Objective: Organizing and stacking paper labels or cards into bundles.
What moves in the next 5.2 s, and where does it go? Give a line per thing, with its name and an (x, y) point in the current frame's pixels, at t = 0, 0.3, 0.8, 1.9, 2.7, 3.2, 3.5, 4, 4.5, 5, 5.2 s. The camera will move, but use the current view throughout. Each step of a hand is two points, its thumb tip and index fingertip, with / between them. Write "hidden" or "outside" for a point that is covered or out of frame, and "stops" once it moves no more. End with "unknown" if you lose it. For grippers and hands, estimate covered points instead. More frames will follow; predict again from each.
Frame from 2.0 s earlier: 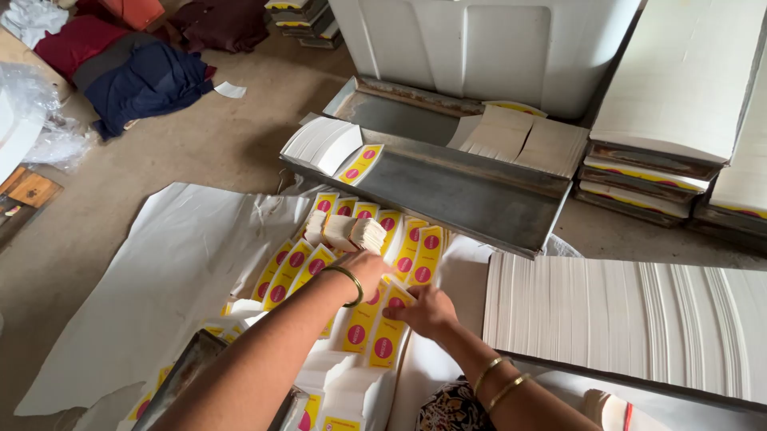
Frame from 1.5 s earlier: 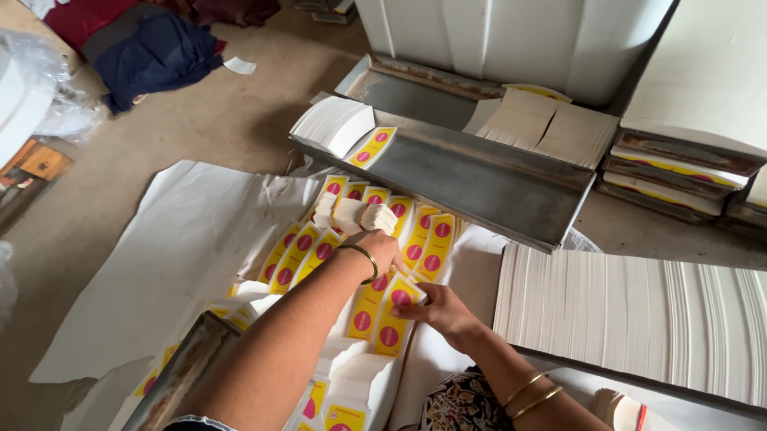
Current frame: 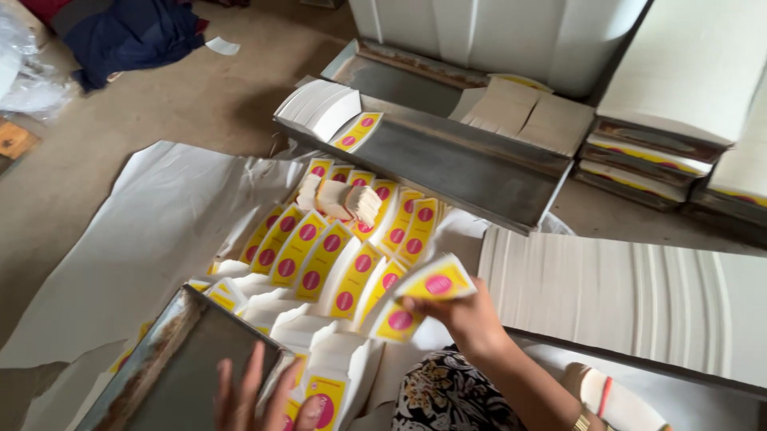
bundle of yellow and pink paper labels: (419, 299) outside outside outside outside outside outside outside outside outside outside
left hand: (319, 396)/(298, 361) outside/(451, 428) outside outside outside outside outside outside outside/(624, 418) outside outside
right hand: (408, 304)/(406, 293) outside outside outside outside outside outside outside outside outside outside

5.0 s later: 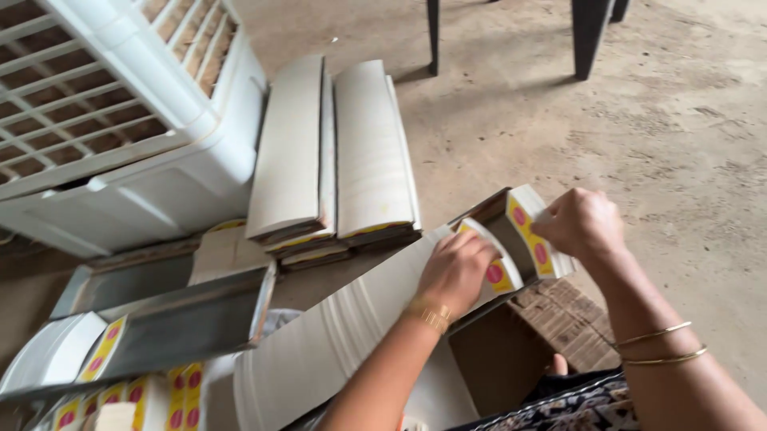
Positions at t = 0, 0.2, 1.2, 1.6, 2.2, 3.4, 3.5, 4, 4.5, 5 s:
bundle of yellow and pink paper labels: (533, 233) (532, 228) (483, 254) (484, 253) (482, 255) hidden hidden hidden hidden hidden
left hand: (479, 266)/(495, 257) (502, 241)/(519, 244) (515, 291)/(463, 242) (513, 290)/(465, 242) (499, 268)/(453, 228) (489, 295)/(463, 238) (487, 305)/(473, 248) (492, 295)/(477, 244) (489, 268)/(452, 226) (484, 272)/(455, 226)
right hand: (537, 230)/(549, 214) (540, 218)/(546, 210) (476, 241)/(477, 234) (474, 240)/(474, 229) (477, 243)/(473, 225) (477, 242)/(471, 222) (475, 242)/(469, 222) (473, 242)/(466, 220) (476, 238)/(469, 221) (481, 242)/(469, 222)

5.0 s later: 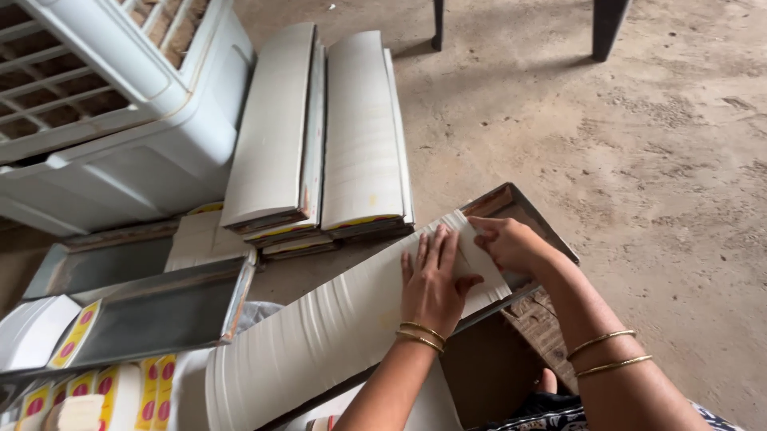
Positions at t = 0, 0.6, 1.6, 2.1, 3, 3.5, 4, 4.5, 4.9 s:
left hand: (479, 280)/(450, 228) (510, 301)/(473, 240) (487, 246)/(443, 200) (457, 240)/(417, 200) (475, 263)/(445, 212) (511, 287)/(464, 219) (508, 292)/(476, 227) (494, 268)/(460, 220) (457, 277)/(427, 243)
right hand: (479, 244)/(467, 221) (490, 241)/(464, 221) (473, 246)/(469, 221) (458, 258)/(466, 227) (463, 245)/(464, 221) (488, 260)/(465, 224) (482, 254)/(468, 235) (486, 257)/(462, 233) (489, 258)/(463, 231)

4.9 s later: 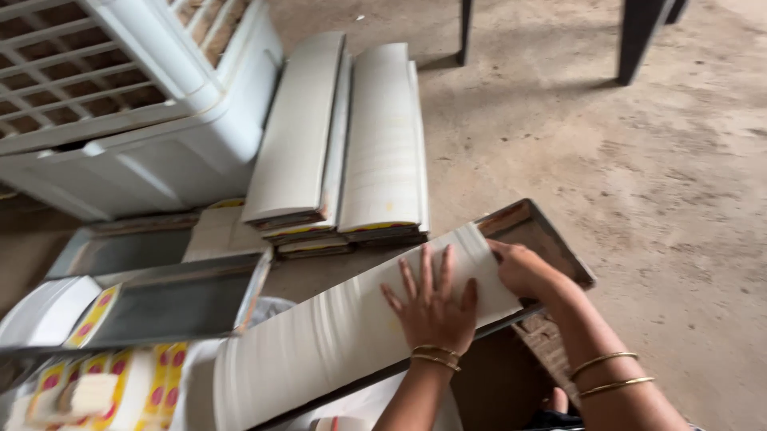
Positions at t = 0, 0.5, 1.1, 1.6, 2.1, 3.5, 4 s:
left hand: (475, 280)/(446, 246) (410, 311)/(385, 280) (469, 347)/(464, 325) (485, 284)/(459, 243) (486, 279)/(453, 234) outside/(154, 413) (130, 426)/(144, 416)

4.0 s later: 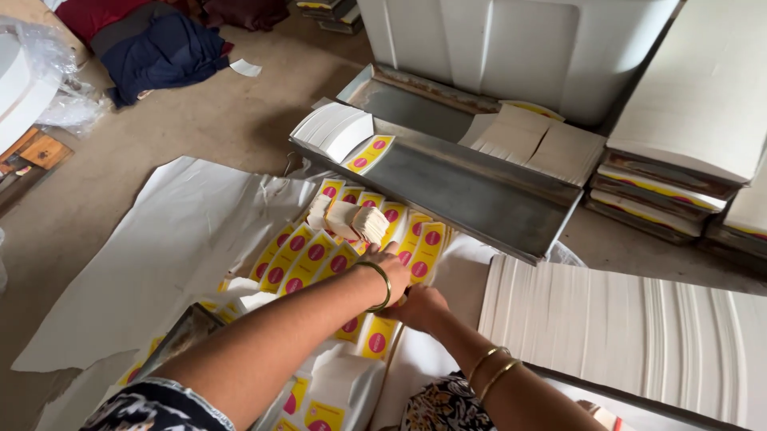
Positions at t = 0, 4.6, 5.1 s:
bundle of yellow and pink paper labels: (382, 332) (385, 320) (382, 307)
right hand: (378, 322)/(400, 299) (366, 306)/(391, 310) (384, 287)/(402, 291)

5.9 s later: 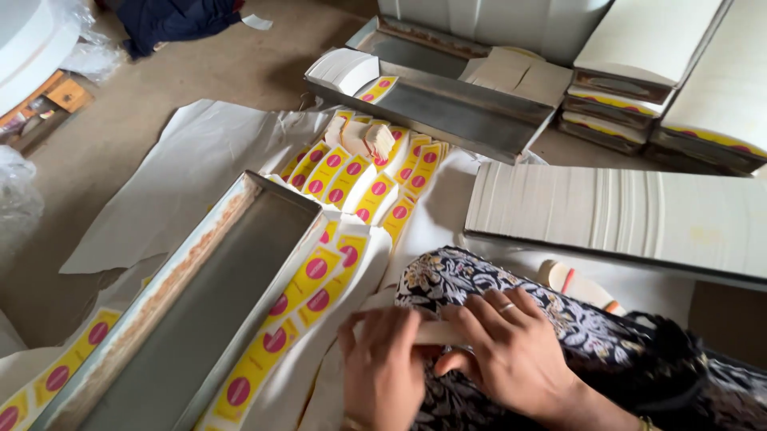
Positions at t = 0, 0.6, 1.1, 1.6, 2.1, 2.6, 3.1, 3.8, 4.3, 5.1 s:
bundle of yellow and pink paper labels: (441, 333) (423, 337) (424, 338) (479, 350) (476, 350) (455, 349) (441, 346) (442, 346) outside outside
left hand: (421, 344)/(421, 319) (343, 367)/(373, 304) (343, 379)/(368, 313) (448, 297)/(447, 285) (449, 299)/(445, 277) (409, 353)/(417, 328) (366, 366)/(381, 301) (414, 339)/(414, 324) (553, 280)/(557, 252) outside
right hand: (451, 341)/(458, 311) (449, 360)/(454, 317) (441, 362)/(447, 314) (583, 315)/(535, 291) (471, 376)/(478, 299) (481, 367)/(480, 323) (455, 362)/(452, 323) (477, 370)/(472, 330) outside outside

